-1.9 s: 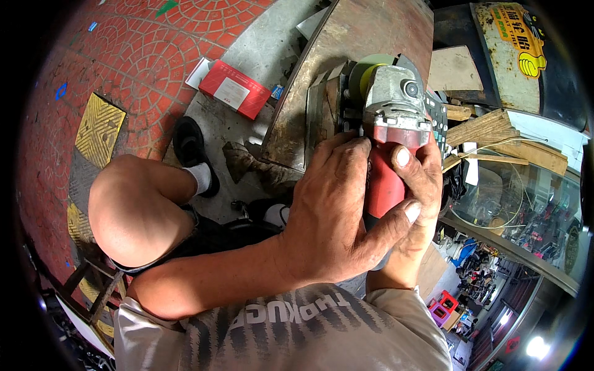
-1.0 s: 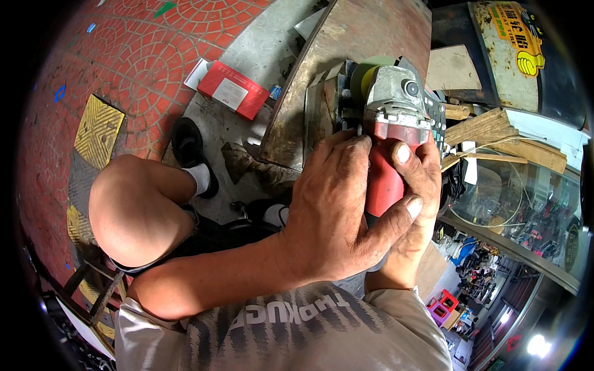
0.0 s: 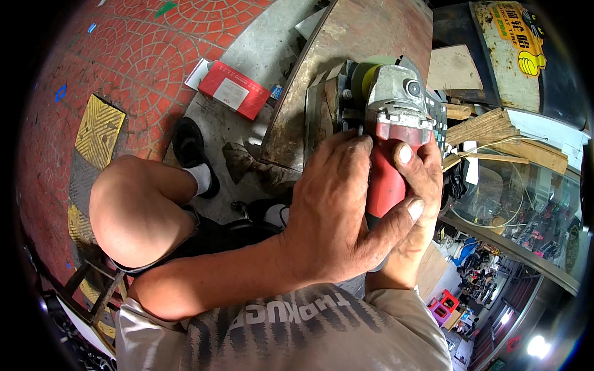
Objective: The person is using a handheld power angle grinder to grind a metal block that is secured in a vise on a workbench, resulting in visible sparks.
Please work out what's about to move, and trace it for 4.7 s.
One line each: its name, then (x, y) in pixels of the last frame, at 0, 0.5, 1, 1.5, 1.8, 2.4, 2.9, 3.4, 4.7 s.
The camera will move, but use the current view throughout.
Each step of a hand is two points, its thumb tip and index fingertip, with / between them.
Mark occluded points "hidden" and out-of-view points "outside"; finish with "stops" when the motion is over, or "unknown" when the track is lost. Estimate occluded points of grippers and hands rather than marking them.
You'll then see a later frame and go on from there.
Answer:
red angle grinder: (396, 139) (403, 143) (433, 139) (415, 121) (412, 116) (409, 111) stops
left hand: (403, 203)/(383, 136) (405, 215)/(387, 135) (429, 213)/(415, 131) (420, 203)/(397, 119) (420, 200)/(394, 116) (419, 192)/(389, 111) (420, 191)/(391, 114) (423, 192)/(388, 116) (421, 192)/(391, 112)
right hand: (401, 147)/(405, 97) (411, 154)/(411, 99) (437, 146)/(438, 106) (420, 126)/(417, 90) (416, 122)/(415, 85) (413, 117)/(413, 84) (409, 113)/(412, 81) stops

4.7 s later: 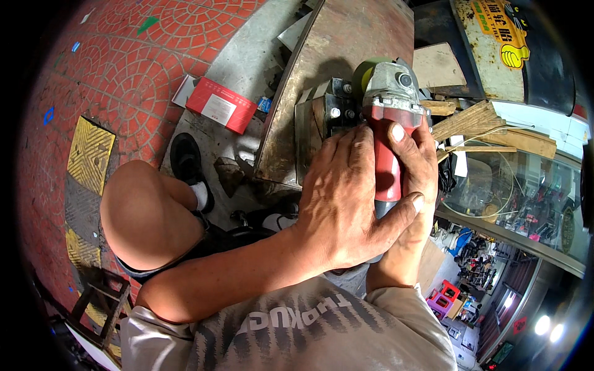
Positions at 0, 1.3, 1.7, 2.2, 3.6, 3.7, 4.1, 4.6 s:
red angle grinder: (392, 122) (394, 128) (392, 128) (391, 127) (395, 142) (395, 143) (393, 140) (392, 137)
left hand: (408, 199)/(376, 128) (408, 206)/(375, 136) (405, 206)/(378, 133) (406, 208)/(377, 133) (392, 176)/(370, 143) (392, 174)/(372, 144) (389, 164)/(372, 141) (390, 161)/(376, 142)
right hand: (392, 127)/(396, 88) (390, 133)/(399, 92) (389, 134)/(398, 92) (389, 134)/(396, 89) (407, 135)/(400, 94) (406, 134)/(399, 94) (403, 133)/(396, 92) (402, 129)/(395, 90)

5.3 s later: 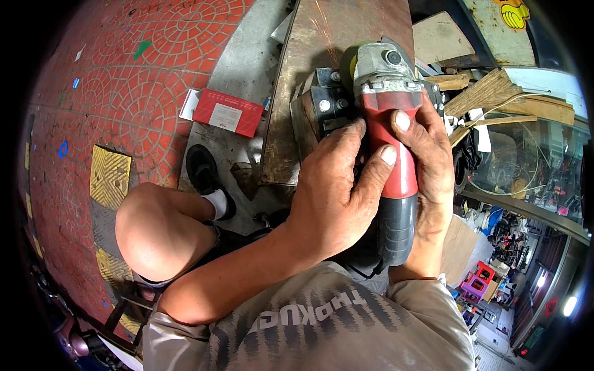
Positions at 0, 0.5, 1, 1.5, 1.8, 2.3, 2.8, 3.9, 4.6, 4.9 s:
left hand: (390, 152)/(376, 129) (388, 151)/(376, 130) (389, 155)/(372, 129) (387, 159)/(372, 127) (386, 160)/(372, 129) (386, 160)/(371, 140) (381, 161)/(369, 131) stops

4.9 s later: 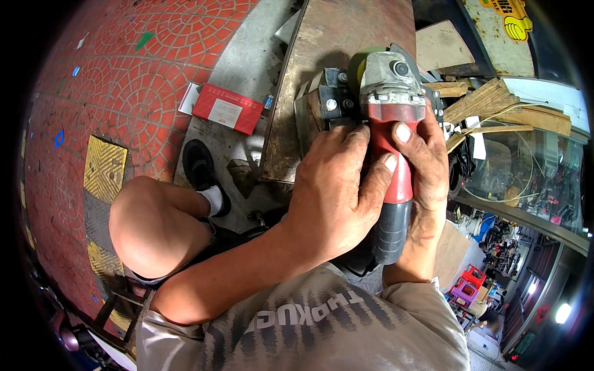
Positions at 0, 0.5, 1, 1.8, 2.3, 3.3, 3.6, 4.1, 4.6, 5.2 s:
red angle grinder: (394, 133) (396, 133) (394, 133) (394, 132) (395, 132) (399, 132) (411, 135) (407, 137) (403, 132) (403, 134)
left hand: (381, 160)/(372, 130) (383, 159)/(373, 131) (380, 160)/(373, 131) (381, 158)/(371, 130) (382, 158)/(372, 131) (386, 160)/(373, 123) (397, 172)/(386, 127) (389, 167)/(377, 131) (389, 162)/(378, 129) (391, 162)/(378, 130)
right hand: (396, 127)/(397, 79) (399, 127)/(400, 79) (397, 128)/(398, 79) (396, 126)/(397, 79) (397, 125)/(399, 79) (403, 125)/(404, 77) (419, 134)/(418, 86) (424, 141)/(405, 90) (415, 135)/(405, 85) (412, 129)/(407, 88)

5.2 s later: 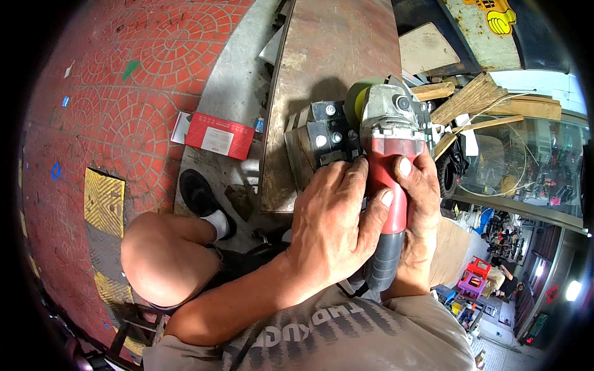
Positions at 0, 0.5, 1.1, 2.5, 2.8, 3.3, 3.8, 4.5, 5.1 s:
red angle grinder: (392, 163) (384, 161) (383, 159) (383, 158) (382, 158) (382, 156) (379, 154) (380, 156) (378, 158)
left hand: (381, 192)/(368, 161) (375, 189)/(363, 160) (374, 187)/(361, 157) (372, 186)/(360, 157) (371, 185)/(359, 156) (376, 184)/(360, 163) (374, 183)/(358, 161) (368, 185)/(357, 155) (367, 187)/(358, 157)
right hand: (400, 162)/(394, 112) (390, 157)/(388, 108) (389, 154)/(386, 105) (388, 154)/(386, 105) (387, 152)/(384, 104) (388, 152)/(385, 105) (384, 148)/(382, 101) (383, 154)/(384, 102) (382, 156)/(384, 103)

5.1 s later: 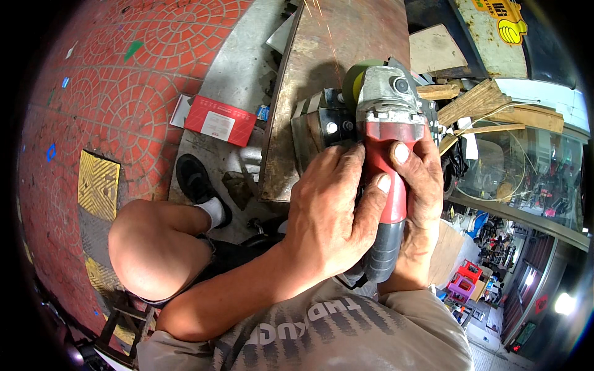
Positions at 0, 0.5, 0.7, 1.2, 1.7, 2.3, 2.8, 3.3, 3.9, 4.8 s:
right hand: (395, 147)/(396, 96) (400, 148)/(400, 98) (400, 149)/(398, 98) (397, 146)/(399, 97) (398, 147)/(399, 98) (399, 148)/(398, 98) (400, 147)/(400, 98) (398, 145)/(397, 98) (397, 145)/(397, 98) (408, 148)/(401, 105)

